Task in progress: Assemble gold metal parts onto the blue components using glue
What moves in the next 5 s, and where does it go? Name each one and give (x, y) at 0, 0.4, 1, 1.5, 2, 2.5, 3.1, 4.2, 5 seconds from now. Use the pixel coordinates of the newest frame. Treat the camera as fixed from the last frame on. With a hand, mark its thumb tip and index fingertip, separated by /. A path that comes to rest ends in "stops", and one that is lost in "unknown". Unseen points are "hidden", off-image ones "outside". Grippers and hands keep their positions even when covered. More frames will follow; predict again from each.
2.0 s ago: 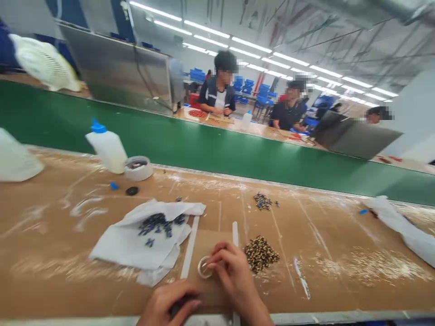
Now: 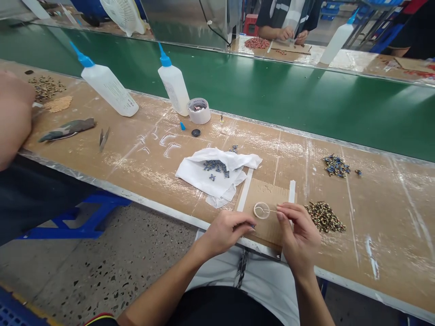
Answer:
small blue component: (254, 226) (253, 223) (255, 223) (255, 223) (255, 223) (257, 225) (274, 238) (272, 248) (277, 251)
small gold metal part: hidden hidden hidden (322, 226) (338, 224) (333, 228) (280, 237) (275, 246) (282, 253)
left hand: (254, 226)/(256, 229) (252, 224)/(256, 227) (252, 224)/(255, 227) (253, 224)/(256, 225) (253, 224)/(256, 224) (256, 227)/(260, 227) (274, 240)/(276, 243) (268, 246)/(268, 255) (275, 252)/(278, 255)
right hand: (280, 214)/(277, 211) (300, 223)/(298, 213) (319, 232)/(317, 226) (324, 230)/(321, 227) (340, 223)/(340, 216) (337, 229)/(335, 224) (282, 245)/(282, 241) (278, 256)/(278, 245) (281, 256)/(283, 260)

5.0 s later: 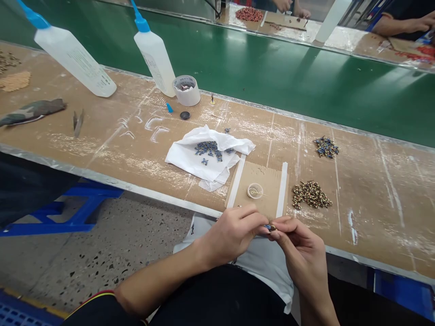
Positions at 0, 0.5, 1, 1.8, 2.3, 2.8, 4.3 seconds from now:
small gold metal part: (273, 228) (267, 231) (269, 219) hidden hidden hidden hidden
small blue component: hidden hidden hidden (200, 159) (207, 165) (239, 204) (245, 202)
left hand: (266, 227)/(269, 230) (256, 224)/(255, 236) (252, 217)/(256, 216) (201, 162)/(202, 160) (208, 170)/(209, 170) (238, 205)/(241, 204) (242, 204)/(249, 205)
right hand: (271, 231)/(273, 235) (266, 233)/(275, 246) (275, 219)/(276, 222) (338, 189)/(338, 186) (308, 213)/(305, 207) (264, 199)/(260, 197) (263, 188)/(256, 189)

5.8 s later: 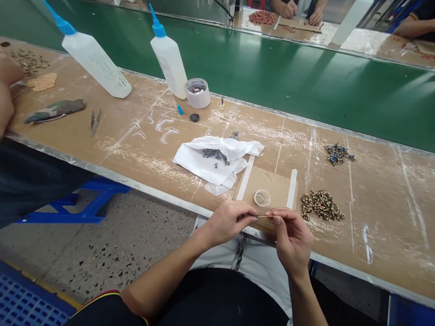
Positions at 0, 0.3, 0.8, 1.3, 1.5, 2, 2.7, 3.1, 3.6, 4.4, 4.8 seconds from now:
thin wooden glue stick: (264, 216) (271, 210) (264, 198) stops
small blue component: (257, 217) (257, 216) (255, 215) (254, 213) (255, 215) (264, 224) (268, 227) (267, 229) (261, 231) (268, 229) (268, 234)
small gold metal part: hidden hidden hidden hidden (307, 212) (291, 227) (273, 226) (272, 228) (265, 230) (275, 227) (271, 233)
left hand: (256, 218)/(260, 219) (256, 218)/(260, 218) (252, 216)/(258, 217) (252, 215)/(256, 218) (252, 216)/(256, 218) (262, 225)/(267, 225) (264, 226)/(266, 229) (254, 225)/(259, 235) (248, 228)/(253, 236) (264, 229)/(270, 232) (258, 228)/(257, 239)
right hand: (275, 218)/(273, 216) (283, 211)/(282, 210) (278, 203)/(277, 192) (313, 219)/(311, 214) (309, 218)/(308, 211) (293, 233)/(294, 224) (273, 234)/(273, 233) (271, 235)/(274, 246) (264, 234)/(270, 247) (275, 236)/(276, 236) (273, 237)/(281, 251)

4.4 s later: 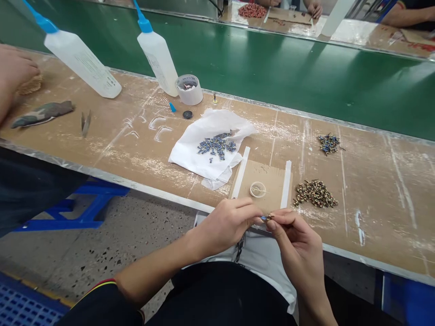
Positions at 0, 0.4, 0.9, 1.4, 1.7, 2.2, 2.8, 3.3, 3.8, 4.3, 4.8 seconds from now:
small blue component: (264, 218) (263, 224) (260, 224) (259, 228) (263, 223) (263, 226) (259, 225) (262, 227) (261, 225) (258, 226) (333, 153)
small gold metal part: (270, 216) (267, 222) (263, 222) (262, 227) (268, 222) (266, 224) (262, 224) (266, 225) (264, 224) (260, 225) (336, 153)
left hand: (259, 218)/(265, 221) (254, 218)/(253, 229) (245, 221)/(247, 231) (262, 229)/(252, 244) (265, 229)/(259, 236) (255, 222)/(255, 234) (254, 226)/(250, 237) (265, 225)/(257, 243) (258, 225)/(253, 238) (255, 227)/(248, 240) (220, 191)/(215, 204)
right hand: (270, 225)/(272, 225) (269, 226)/(276, 239) (263, 224)/(269, 237) (265, 231)/(260, 228) (270, 226)/(271, 225) (265, 229)/(270, 237) (262, 230)/(264, 232) (267, 229)/(264, 227) (265, 229)/(266, 233) (261, 229)/(264, 237) (337, 152)/(338, 155)

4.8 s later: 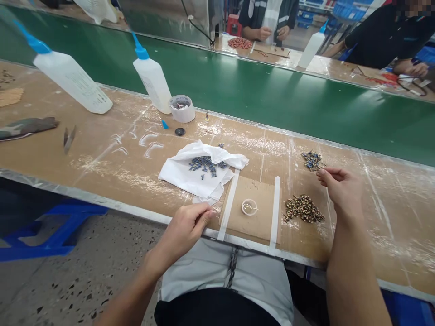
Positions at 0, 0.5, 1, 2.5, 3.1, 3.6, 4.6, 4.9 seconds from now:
thin wooden glue stick: (251, 208) (251, 208) (251, 208) (250, 209) (257, 224) (254, 226) (253, 209) (252, 208)
small blue component: hidden hidden (203, 172) (242, 228) (247, 229) (247, 228) stops
left hand: (213, 211)/(209, 225) (197, 180)/(203, 180) (200, 178)/(202, 182) (244, 231)/(245, 230) (246, 232)/(248, 232) (246, 231)/(247, 234) (244, 231)/(245, 233) (243, 229)/(244, 231)
right hand: (321, 169)/(323, 171) (322, 212)/(322, 208) (311, 226)/(311, 221) (254, 206)/(251, 210) (270, 222)/(267, 223) (263, 225)/(261, 224) (261, 211)/(258, 206) (299, 220)/(296, 217)

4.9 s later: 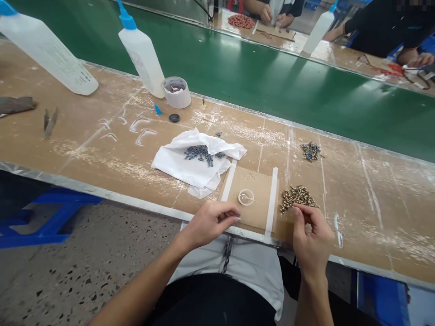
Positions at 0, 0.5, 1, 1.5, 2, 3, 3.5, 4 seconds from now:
small blue component: (239, 216) (239, 217) (240, 217) (251, 221) (254, 224) (248, 231) (257, 237) (256, 234)
small gold metal part: hidden (280, 213) (289, 211) (268, 219) (259, 222) (252, 232) (262, 236) (260, 235)
left hand: (238, 219)/(239, 221) (239, 220)/(240, 221) (240, 220)/(241, 220) (250, 223)/(252, 224) (250, 222)/(252, 228) (245, 231)/(245, 237) (258, 241)/(258, 243) (253, 233)/(252, 241)
right hand: (294, 211)/(291, 207) (283, 214)/(282, 215) (290, 215)/(290, 212) (270, 224)/(269, 218) (260, 229)/(260, 229) (257, 240)/(257, 222) (261, 240)/(260, 237) (261, 238)/(262, 240)

